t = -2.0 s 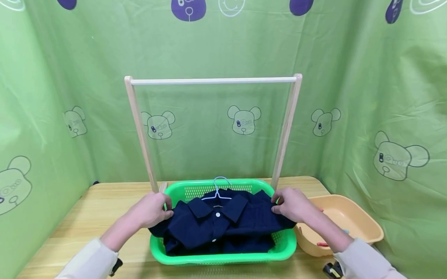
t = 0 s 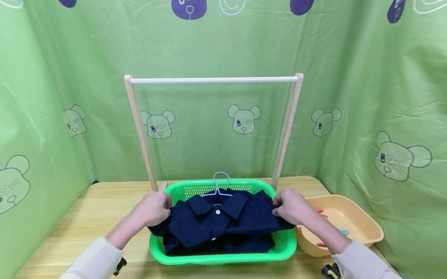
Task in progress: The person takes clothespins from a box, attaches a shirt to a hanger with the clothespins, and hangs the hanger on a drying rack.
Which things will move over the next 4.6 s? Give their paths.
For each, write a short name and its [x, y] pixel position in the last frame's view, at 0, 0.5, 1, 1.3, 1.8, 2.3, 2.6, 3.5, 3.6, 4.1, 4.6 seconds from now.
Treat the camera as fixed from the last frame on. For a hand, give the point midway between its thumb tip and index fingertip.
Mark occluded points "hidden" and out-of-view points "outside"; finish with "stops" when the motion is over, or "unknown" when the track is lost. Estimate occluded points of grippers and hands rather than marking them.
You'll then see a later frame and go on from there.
navy shirt on a light blue hanger: [220, 220] [220, 217] [220, 211] [220, 210] stops
left hand: [181, 209] [179, 201] [178, 193] [177, 190] [179, 187] [178, 187] [178, 186] [183, 187] [182, 189] [179, 190] [179, 191]
right hand: [284, 210] [286, 202] [283, 193] [281, 188] [280, 183] stops

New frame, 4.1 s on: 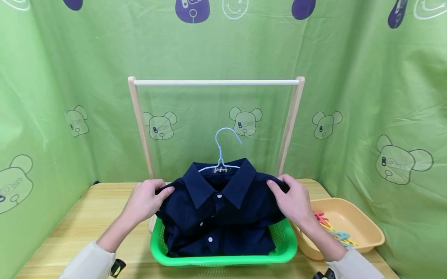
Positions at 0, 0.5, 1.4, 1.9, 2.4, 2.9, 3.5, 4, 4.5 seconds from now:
left hand: [180, 191] [181, 192] [175, 193] [176, 192] [173, 193] [175, 198] [175, 194] [175, 197] [173, 199]

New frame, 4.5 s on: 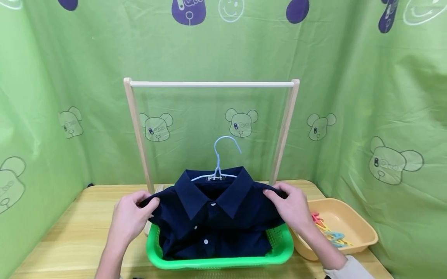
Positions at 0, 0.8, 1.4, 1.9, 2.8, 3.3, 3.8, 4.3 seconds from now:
right hand: [276, 190] [275, 188] [278, 182] [284, 174] [305, 181] [305, 199] [313, 211] [319, 219]

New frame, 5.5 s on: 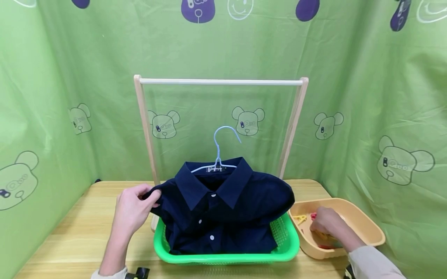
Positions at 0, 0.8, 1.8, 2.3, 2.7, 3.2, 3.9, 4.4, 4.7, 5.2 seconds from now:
yellow clothespin: hidden hidden [308, 222] [305, 216] [300, 208] [297, 207] [295, 198] [296, 184] [290, 181] [275, 177]
right hand: [326, 224] [324, 216] [321, 213] [315, 206] [309, 202] [306, 201] [302, 189] [303, 174] [298, 172] [283, 168]

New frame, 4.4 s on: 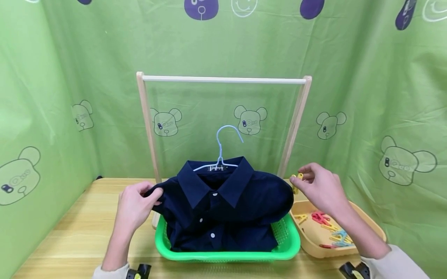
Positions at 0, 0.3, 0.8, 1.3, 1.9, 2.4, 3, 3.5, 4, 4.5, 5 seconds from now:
yellow clothespin: [298, 184] [292, 180] [277, 176] [264, 169] [243, 169] [220, 171] [200, 173] [191, 175] [185, 177] [180, 174] [178, 174]
right hand: [305, 174] [300, 171] [285, 168] [273, 160] [253, 161] [229, 166] [212, 171] [205, 175] [199, 178] [195, 173] [192, 172]

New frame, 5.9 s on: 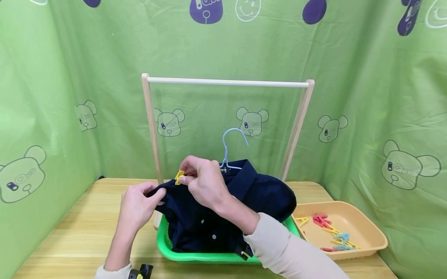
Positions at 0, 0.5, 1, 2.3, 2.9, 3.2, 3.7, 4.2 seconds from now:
right hand: [192, 176] [191, 176] [190, 175] [192, 171] [194, 171] [199, 171] [213, 170] [223, 168]

